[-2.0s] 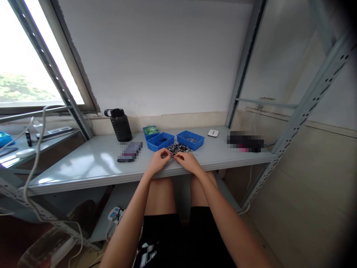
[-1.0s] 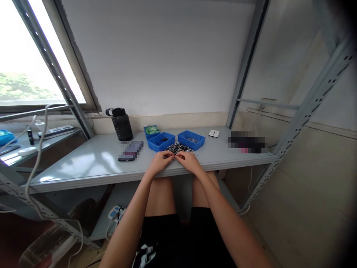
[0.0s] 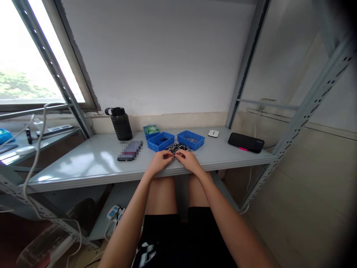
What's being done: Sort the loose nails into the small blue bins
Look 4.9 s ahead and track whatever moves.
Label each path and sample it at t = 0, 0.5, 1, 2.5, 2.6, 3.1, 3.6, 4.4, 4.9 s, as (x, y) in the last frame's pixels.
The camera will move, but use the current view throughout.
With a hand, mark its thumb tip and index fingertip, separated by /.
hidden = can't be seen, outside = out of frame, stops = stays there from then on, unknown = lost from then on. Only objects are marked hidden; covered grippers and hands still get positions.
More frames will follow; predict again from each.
bunch of small dark nails: (172, 156) (171, 155) (172, 155) (170, 154) (170, 154) (173, 145) hidden hidden hidden
left hand: (173, 157)/(174, 157) (173, 155)/(174, 156) (173, 157)/(176, 157) (171, 156)/(173, 157) (172, 156)/(173, 156) (175, 149)/(175, 148) (176, 148)/(175, 147) (176, 156)/(178, 156) (176, 155)/(178, 155)
right hand: (177, 155)/(175, 156) (176, 157)/(175, 160) (177, 155)/(175, 157) (184, 148)/(182, 148) (181, 152)/(179, 152) (182, 152)/(180, 154) stops

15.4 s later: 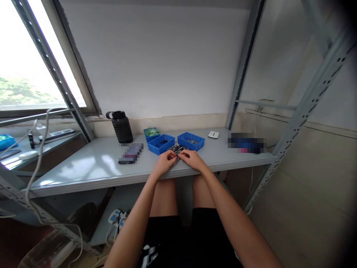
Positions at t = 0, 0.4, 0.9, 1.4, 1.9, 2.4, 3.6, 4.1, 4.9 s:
bunch of small dark nails: (175, 156) (176, 157) (176, 157) (175, 156) (167, 147) hidden hidden hidden hidden
left hand: (177, 157)/(176, 158) (178, 157)/(178, 158) (178, 157)/(179, 157) (177, 157)/(178, 155) (169, 147)/(169, 147) (170, 155)/(170, 155) (179, 158)/(179, 159) (180, 156)/(178, 157) (178, 155)/(178, 156)

